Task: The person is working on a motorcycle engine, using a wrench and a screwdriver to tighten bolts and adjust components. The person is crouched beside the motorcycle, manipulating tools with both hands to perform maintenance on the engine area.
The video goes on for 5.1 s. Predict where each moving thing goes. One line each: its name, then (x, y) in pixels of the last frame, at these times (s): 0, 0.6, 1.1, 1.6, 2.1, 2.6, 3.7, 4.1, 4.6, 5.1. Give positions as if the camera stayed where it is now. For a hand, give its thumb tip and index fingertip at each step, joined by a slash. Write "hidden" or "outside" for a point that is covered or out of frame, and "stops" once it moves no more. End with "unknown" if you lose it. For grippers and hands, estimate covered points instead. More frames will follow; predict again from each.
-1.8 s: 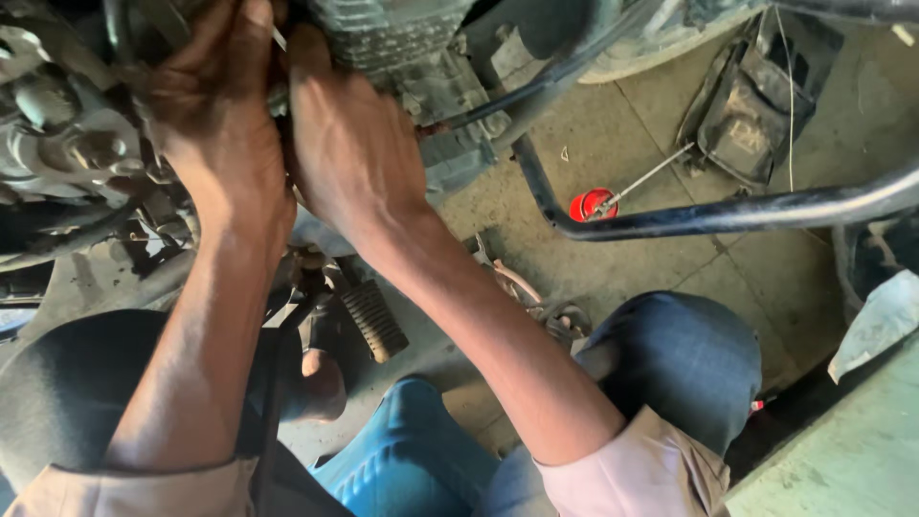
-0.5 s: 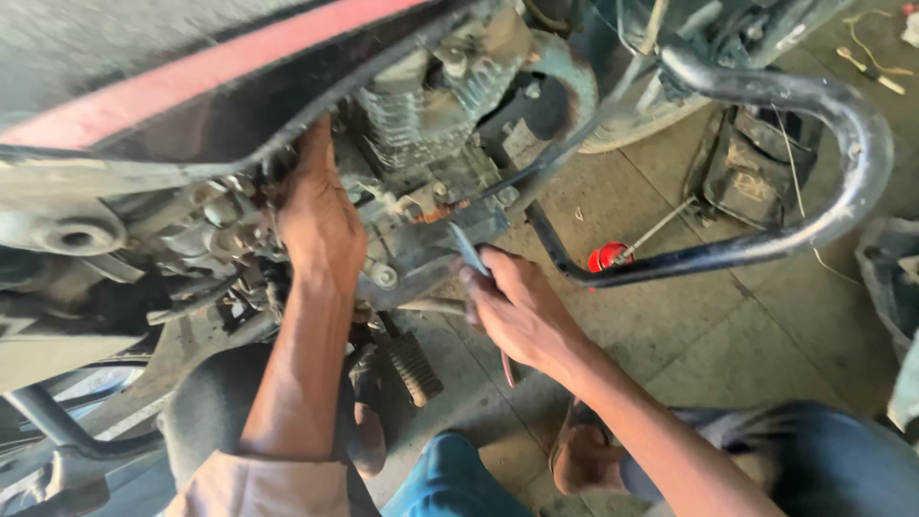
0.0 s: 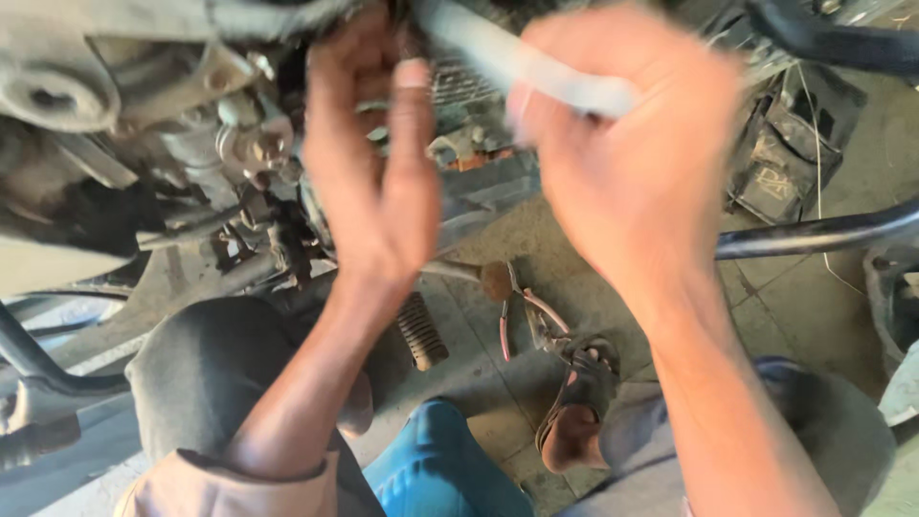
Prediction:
flat steel ring wrench: (524, 62) (531, 38) (463, 20) (420, 46) hidden hidden hidden hidden hidden hidden
left hand: (407, 69)/(381, 50) (388, 72)/(382, 35) (357, 55)/(374, 20) (368, 79)/(385, 62) (257, 128)/(277, 123) (251, 123)/(262, 111) (241, 68)/(281, 107) (254, 109)/(269, 74) (282, 72)/(285, 36) (282, 31)/outside
right hand: (533, 89)/(519, 79) outside/(538, 16) outside/(453, 0) (403, 68)/(420, 47) (243, 124)/(296, 79) (262, 110)/(301, 83) (352, 115)/(356, 127) (343, 106)/(350, 132) (371, 97)/(379, 120) (306, 93)/(317, 103)

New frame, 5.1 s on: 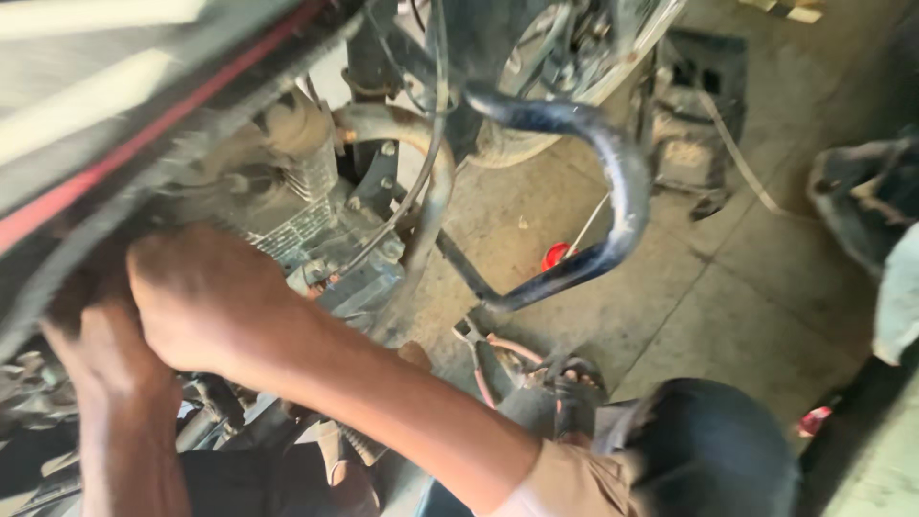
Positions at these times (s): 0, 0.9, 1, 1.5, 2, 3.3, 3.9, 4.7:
left hand: (114, 258)/(123, 223) (138, 249)/(157, 207) (148, 244)/(159, 207) (179, 234)/(199, 206) (196, 239)/(197, 210) (196, 237)/(201, 215) (188, 253)/(243, 239) (269, 165)/(303, 165)
right hand: (147, 293)/(163, 293) (154, 252)/(181, 210) (156, 238)/(180, 205) (176, 191)/(163, 193) (198, 187)/(187, 198) (187, 221)/(204, 209) (279, 224)/(283, 230) (288, 173)/(308, 165)

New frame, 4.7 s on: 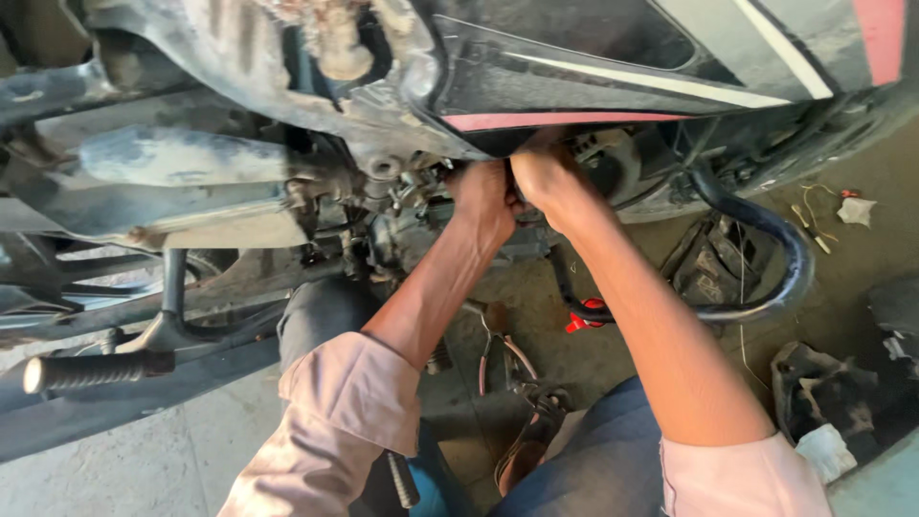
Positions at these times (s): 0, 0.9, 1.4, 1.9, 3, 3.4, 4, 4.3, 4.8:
black control cable with metal end: hidden hidden hidden hidden hidden hidden (471, 161) (501, 179) (496, 188)
left hand: (505, 130)/(517, 143) (512, 140)/(506, 145) (499, 130)/(503, 139) (484, 153)/(481, 151) (445, 206)/(451, 178) (448, 208)/(454, 196) (462, 209)/(456, 211) (485, 250)/(488, 225) (481, 276)/(490, 259)
right hand: (524, 146)/(526, 146) (528, 155)/(548, 126) (510, 121)/(508, 139) (529, 246)/(526, 286) (500, 102)/(502, 78) (493, 98)/(498, 83) (502, 142)/(506, 124) (511, 191)/(498, 178) (489, 230)/(484, 207)

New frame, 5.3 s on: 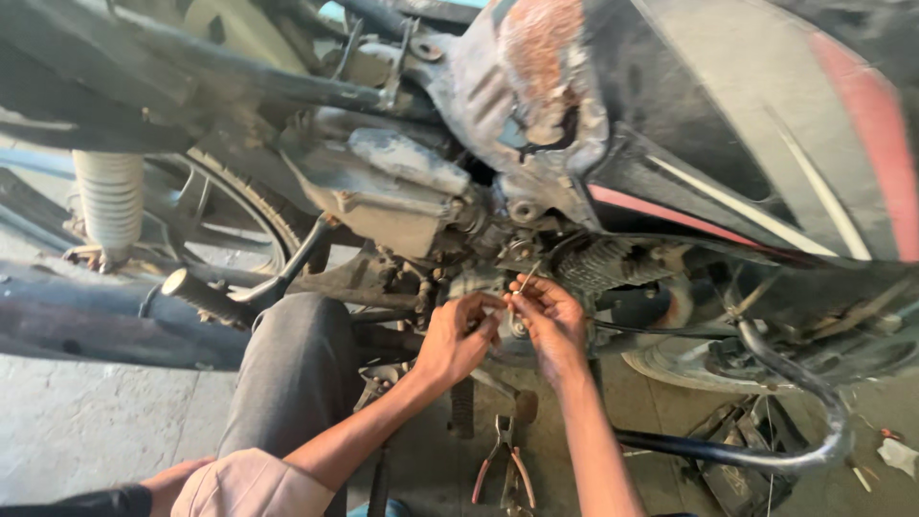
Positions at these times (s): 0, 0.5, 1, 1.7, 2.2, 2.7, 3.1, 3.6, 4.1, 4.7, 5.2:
black control cable with metal end: (527, 280) (555, 281) (558, 277) (554, 261) (562, 287) (566, 290) (569, 281) (569, 283) (575, 278) (567, 282) (552, 271)
left hand: (493, 319)/(501, 308) (493, 287)/(497, 284) (522, 306)/(518, 293) (529, 288)/(528, 283) (533, 287)/(531, 291) (537, 345)/(537, 337) (554, 310)/(552, 287) (559, 306)/(550, 292) (554, 307)/(548, 279) (532, 300)/(522, 278) (468, 246)/(460, 242)
right hand: (518, 299)/(521, 280) (546, 300)/(543, 291) (549, 301)/(547, 291) (564, 258)/(563, 249) (577, 280)/(575, 271) (579, 288)/(575, 278) (571, 288)/(573, 278) (568, 286)/(570, 284) (571, 302)/(581, 289) (566, 297)/(578, 286) (557, 282)/(559, 265)

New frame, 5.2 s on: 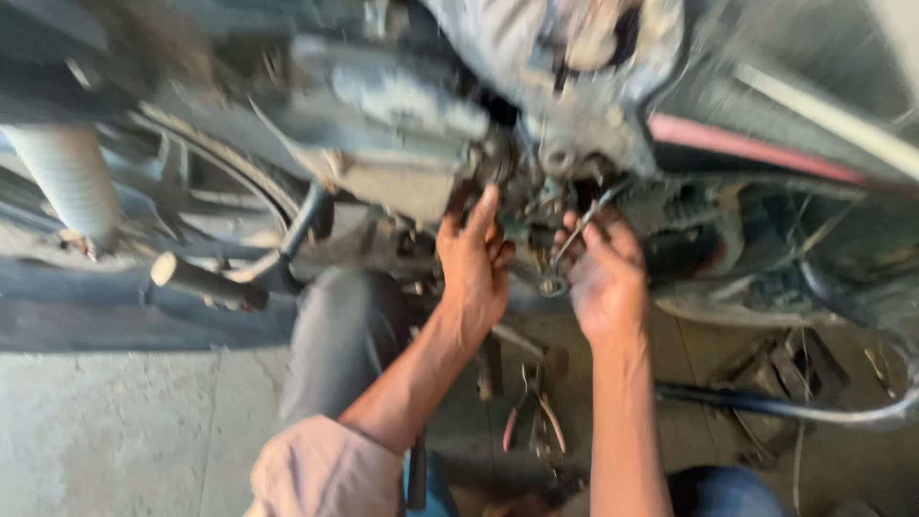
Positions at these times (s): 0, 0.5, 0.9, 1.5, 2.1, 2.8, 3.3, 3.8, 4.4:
flat steel ring wrench: hidden hidden hidden hidden hidden (470, 261) (498, 249) (538, 231) (466, 249)
left hand: (489, 195)/(479, 191) (488, 191)/(479, 194) (465, 243)/(463, 207) (465, 271)/(464, 196) (470, 280)/(471, 193) (477, 281)/(463, 181) (451, 281)/(453, 226) (468, 191)/(482, 163) (460, 200)/(439, 169)
right hand: (594, 229)/(595, 209) (585, 226)/(588, 209) (499, 192)/(516, 185) (481, 194)/(520, 138) (485, 195)/(516, 147) (475, 200)/(506, 130) (487, 211)/(511, 185) (468, 252)/(460, 265) (461, 207)/(447, 209)

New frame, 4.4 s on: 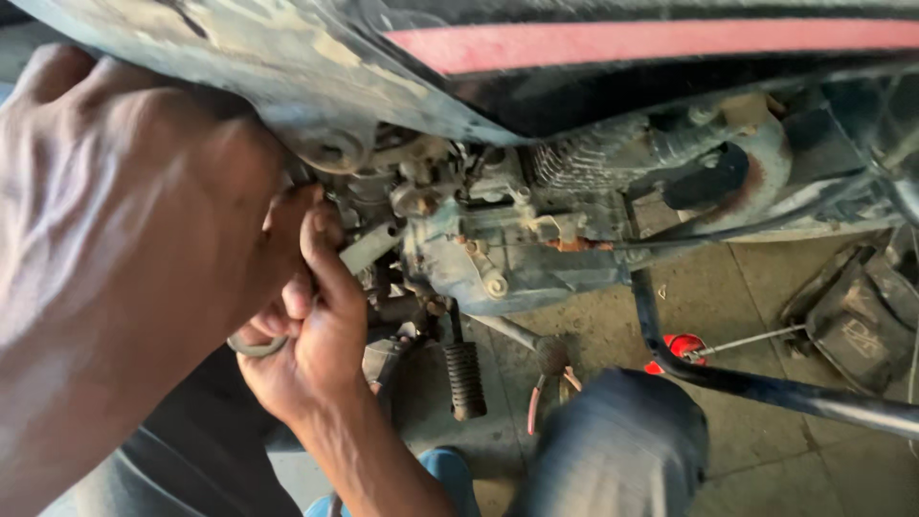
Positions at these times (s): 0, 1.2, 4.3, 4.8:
right hand: (317, 214)/(291, 224) (319, 239)/(316, 222) (343, 219)/(342, 213) (335, 211)/(349, 192)

